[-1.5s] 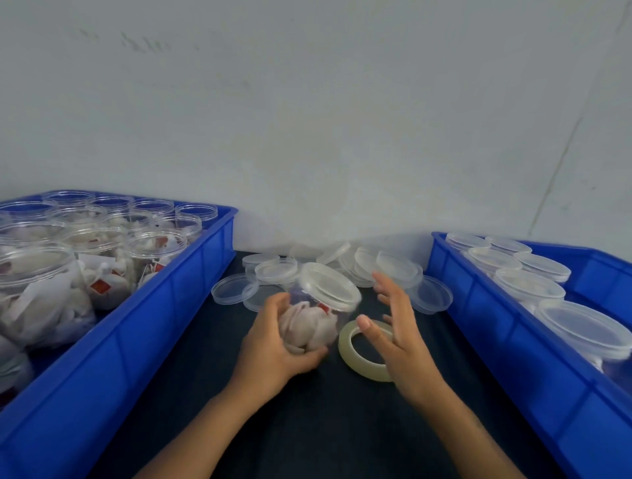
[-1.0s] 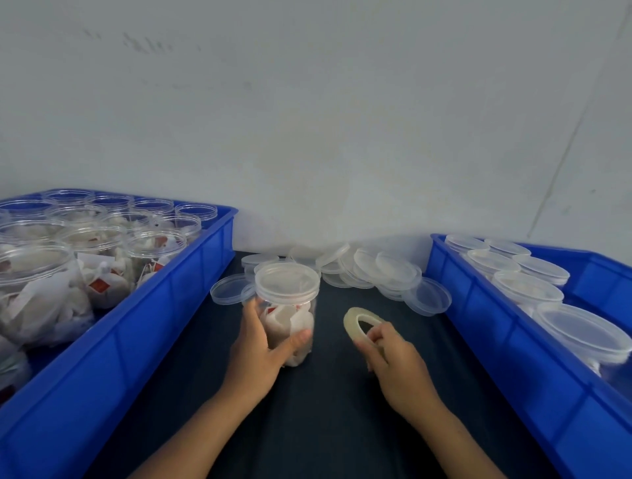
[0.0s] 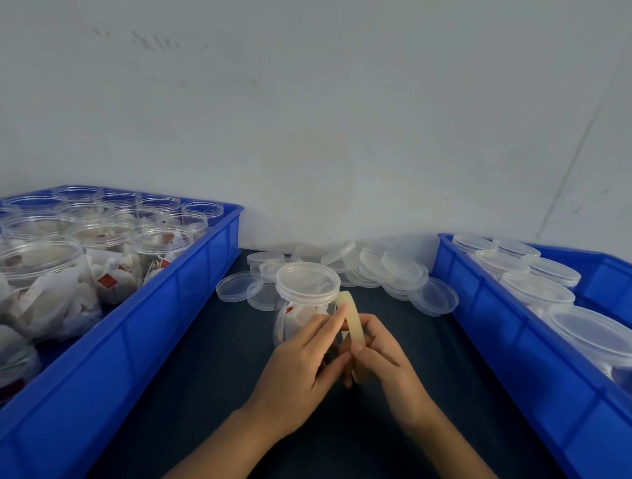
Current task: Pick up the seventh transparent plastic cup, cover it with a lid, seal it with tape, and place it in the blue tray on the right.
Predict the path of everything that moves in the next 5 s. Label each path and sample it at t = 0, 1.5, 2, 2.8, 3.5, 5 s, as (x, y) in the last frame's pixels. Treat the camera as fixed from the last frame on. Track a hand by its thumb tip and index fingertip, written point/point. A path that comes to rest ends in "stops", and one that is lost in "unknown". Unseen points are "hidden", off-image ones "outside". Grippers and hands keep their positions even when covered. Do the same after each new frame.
roll of clear tape: (354, 333) (362, 339) (356, 341) (358, 340) (363, 348) (362, 318)
left hand: (352, 354)/(351, 298) (367, 384)/(357, 328) (368, 391)/(373, 330) (352, 349)/(347, 351) (340, 344)/(343, 336) (305, 313)/(297, 291)
right hand: (349, 343)/(333, 328) (359, 319)/(348, 339) (361, 339)/(338, 342) (349, 375)/(345, 347) (349, 338)/(332, 332) (344, 320)/(349, 335)

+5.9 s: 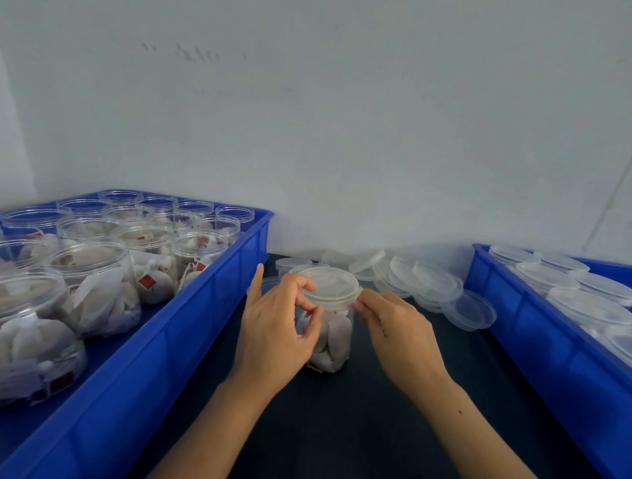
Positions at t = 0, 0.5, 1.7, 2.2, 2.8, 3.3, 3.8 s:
lidded clear plastic cup of tea bags: (325, 319) (325, 318) (350, 367) (355, 360) (352, 354) (349, 363) (350, 359)
roll of clear tape: (375, 308) (374, 308) (412, 355) (410, 357) (410, 345) (426, 346) (437, 339)
left hand: (319, 310)/(313, 292) (324, 307)/(294, 270) (366, 337)/(362, 310) (345, 296)/(352, 310) (389, 335)/(352, 299) (369, 340)/(353, 304) (377, 333)/(349, 298)
right hand: (358, 300)/(365, 317) (357, 299)/(359, 312) (400, 335)/(376, 308) (392, 329)/(374, 294) (383, 339)/(386, 284) (410, 338)/(396, 299) (417, 332)/(407, 285)

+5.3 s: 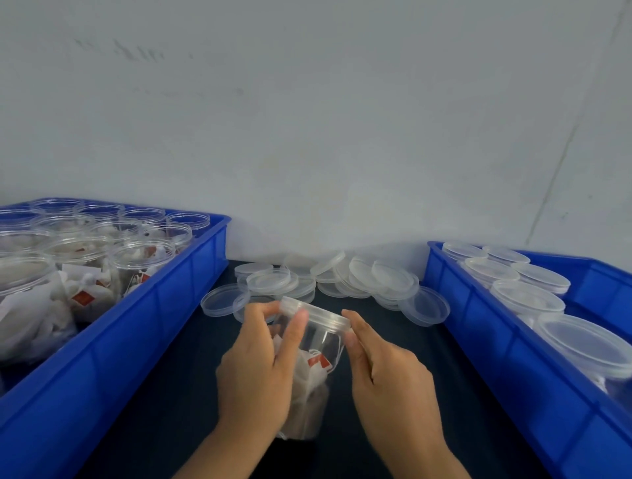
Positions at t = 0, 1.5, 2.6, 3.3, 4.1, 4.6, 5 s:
lidded clear plastic cup of tea bags: (305, 367) (295, 380) (282, 368) (297, 378) (292, 361) (277, 359) (292, 370)
roll of clear tape: (368, 348) (376, 355) (349, 353) (373, 352) (358, 355) (349, 346) (368, 338)
left hand: (302, 312)/(291, 313) (317, 355)/(310, 313) (312, 337)/(285, 305) (322, 365)/(303, 305) (334, 352)/(290, 291) (319, 334)/(278, 295) (329, 363)/(293, 295)
right hand: (346, 330)/(338, 293) (347, 345)/(331, 302) (324, 349)/(321, 319) (352, 348)/(336, 301) (324, 351)/(334, 291) (334, 345)/(322, 322) (348, 339)/(339, 298)

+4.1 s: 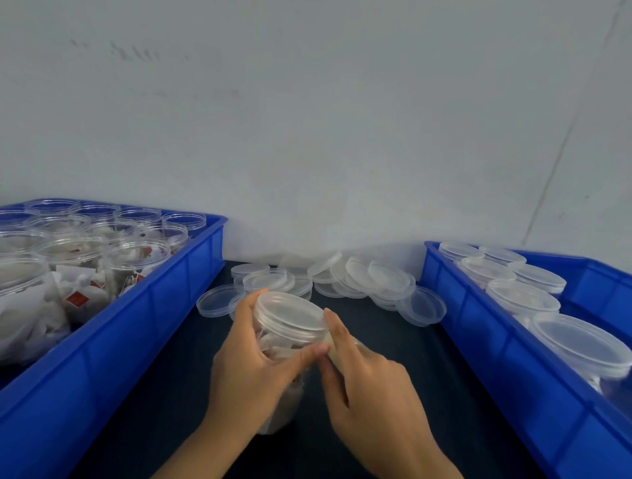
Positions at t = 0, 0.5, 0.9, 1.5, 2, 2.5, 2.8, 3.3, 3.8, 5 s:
lidded clear plastic cup of tea bags: (285, 361) (270, 360) (286, 371) (285, 374) (291, 361) (280, 363) (278, 362) (288, 372) (286, 372) (274, 367)
roll of clear tape: (352, 356) (342, 346) (361, 338) (359, 347) (353, 353) (346, 358) (342, 351) (365, 344) (361, 346) (368, 337)
left hand: (327, 353)/(284, 291) (312, 335)/(272, 295) (322, 363)/(288, 295) (309, 366)/(283, 302) (318, 336)/(281, 283) (321, 349)/(277, 298) (321, 348)/(275, 291) (320, 370)/(297, 303) (313, 369)/(294, 309) (294, 352)/(288, 304)
right hand: (318, 351)/(328, 292) (327, 345)/(315, 323) (341, 339)/(333, 299) (345, 349)/(322, 297) (327, 344)/(325, 293) (321, 343)/(334, 296) (325, 348)/(328, 309) (340, 349)/(329, 309) (337, 349)/(327, 310) (340, 346)/(324, 322)

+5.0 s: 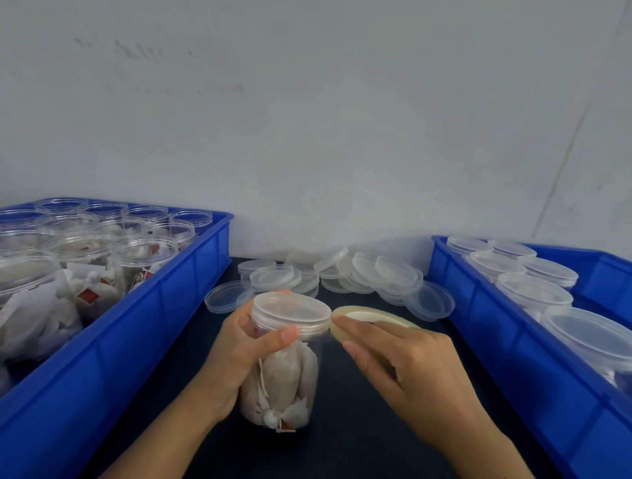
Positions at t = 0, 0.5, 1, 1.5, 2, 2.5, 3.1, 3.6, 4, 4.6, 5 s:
lidded clear plastic cup of tea bags: (283, 361) (294, 366) (297, 361) (300, 357) (293, 353) (296, 349) (296, 346) (300, 348) (307, 351) (316, 359) (309, 358)
roll of clear tape: (377, 331) (375, 347) (371, 346) (365, 335) (360, 337) (361, 346) (361, 344) (370, 344) (365, 345) (386, 332) (368, 342)
left hand: (303, 347)/(296, 299) (315, 351)/(302, 303) (342, 347)/(294, 288) (346, 365)/(296, 289) (341, 352)/(292, 282) (346, 359)/(300, 284) (344, 365)/(301, 290) (352, 366)/(307, 299) (347, 369)/(310, 307) (369, 370)/(323, 302) (361, 366)/(311, 303)
right hand: (349, 340)/(333, 317) (355, 342)/(336, 298) (343, 335)/(342, 333) (342, 331)/(354, 356) (337, 333)/(345, 355) (336, 338)/(350, 351) (334, 344)/(343, 369) (344, 337)/(346, 352) (351, 340)/(355, 367) (372, 328)/(375, 350) (357, 326)/(368, 361)

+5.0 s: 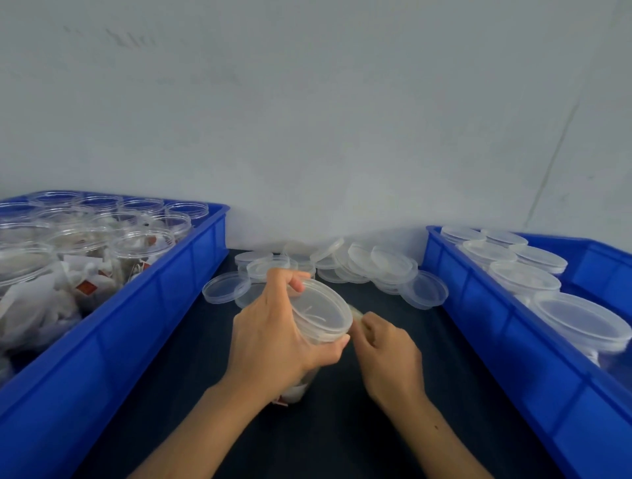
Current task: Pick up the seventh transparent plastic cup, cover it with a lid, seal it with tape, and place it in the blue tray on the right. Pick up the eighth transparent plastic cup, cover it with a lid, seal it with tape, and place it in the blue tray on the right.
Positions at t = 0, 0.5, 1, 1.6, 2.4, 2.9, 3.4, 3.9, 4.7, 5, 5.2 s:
lidded clear plastic cup of tea bags: (306, 341) (299, 339) (303, 339) (398, 297) outside (595, 300) (595, 302) (595, 302) hidden hidden hidden
roll of clear tape: (363, 328) (361, 343) stops
open clear plastic cup of tea bags: (142, 261) (142, 261) (142, 261) (142, 261) (142, 261) (142, 261) (142, 261) (142, 261) (139, 271) stops
left hand: (356, 349)/(308, 289) (346, 339)/(295, 281) (338, 348)/(292, 277) (400, 262)/(372, 223) (630, 260)/(603, 238) (573, 288)/(555, 270) (557, 270)/(544, 267) (345, 276)/(347, 283) (121, 261)/(127, 236) (143, 266)/(131, 257) (136, 257)/(119, 252)
right hand: (352, 313)/(363, 346) (343, 303)/(328, 285) (330, 320)/(319, 286) (402, 254)/(391, 235) (616, 254)/outside (567, 291)/(584, 274) (577, 268)/(593, 251) (370, 262)/(354, 263) (175, 253)/(165, 236) (145, 260)/(148, 251) (134, 255)/(161, 223)

